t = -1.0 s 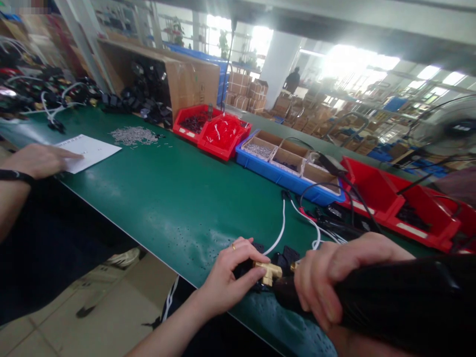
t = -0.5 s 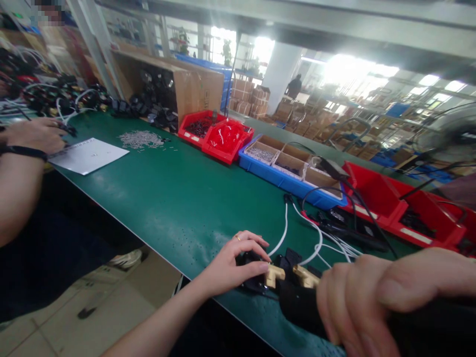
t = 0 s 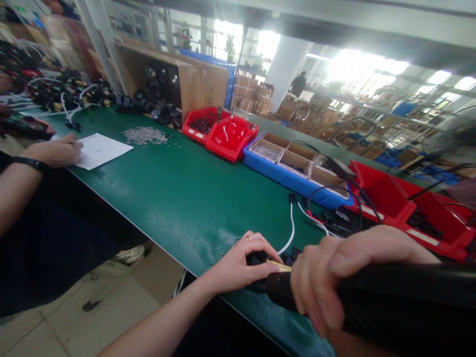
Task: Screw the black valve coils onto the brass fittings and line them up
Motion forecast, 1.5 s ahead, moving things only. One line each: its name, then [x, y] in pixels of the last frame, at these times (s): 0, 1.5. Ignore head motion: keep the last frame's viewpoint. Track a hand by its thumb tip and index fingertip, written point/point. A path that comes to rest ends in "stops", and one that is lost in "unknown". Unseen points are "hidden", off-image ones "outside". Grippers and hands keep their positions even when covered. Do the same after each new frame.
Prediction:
black electric screwdriver: [379, 302] [395, 307]
right hand: [390, 293]/[328, 275] [335, 284]/[344, 247]

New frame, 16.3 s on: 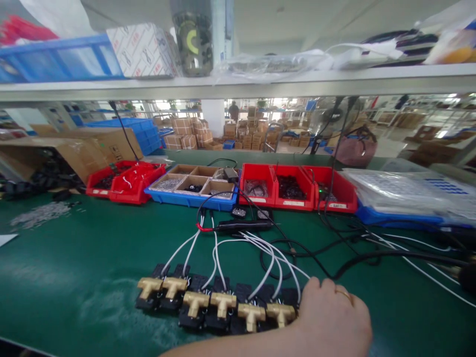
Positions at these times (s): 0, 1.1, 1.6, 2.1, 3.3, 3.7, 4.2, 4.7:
black electric screwdriver: hidden hidden hidden hidden [222, 130] [199, 127] [175, 148] [217, 171]
left hand: [361, 320]/[349, 312] [290, 341]/[295, 304] [315, 339]/[315, 321] [216, 253]/[216, 269] [222, 204]/[234, 189] [220, 188]/[204, 186] [195, 249]/[217, 230] [213, 235]/[218, 215]

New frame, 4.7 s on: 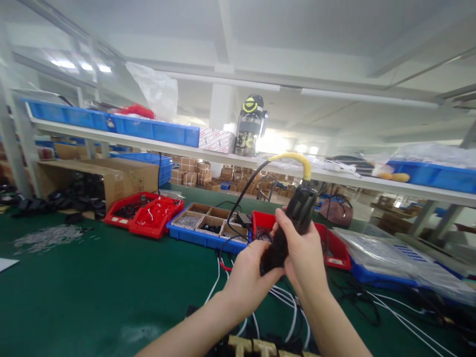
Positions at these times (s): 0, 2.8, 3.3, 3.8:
black electric screwdriver: [292, 226] [154, 297] [148, 291] [139, 292]
left hand: [279, 269]/[280, 254] [156, 338]/[158, 322] [155, 337]/[166, 323] [154, 336]/[165, 329]
right hand: [277, 208]/[284, 211] [156, 280]/[163, 289] [153, 270]/[152, 289] [140, 275]/[146, 291]

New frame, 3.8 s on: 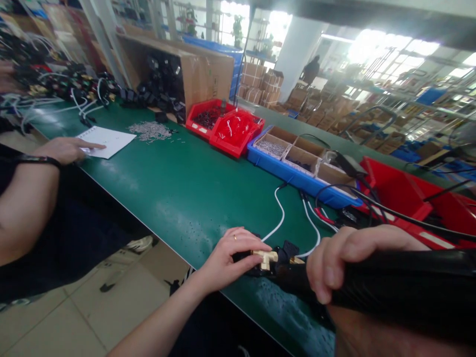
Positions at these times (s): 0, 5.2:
black electric screwdriver: [387, 285] [396, 248]
black valve coil with brass fitting: [263, 260] [247, 259]
left hand: [266, 258]/[273, 254] [255, 270]/[262, 260]

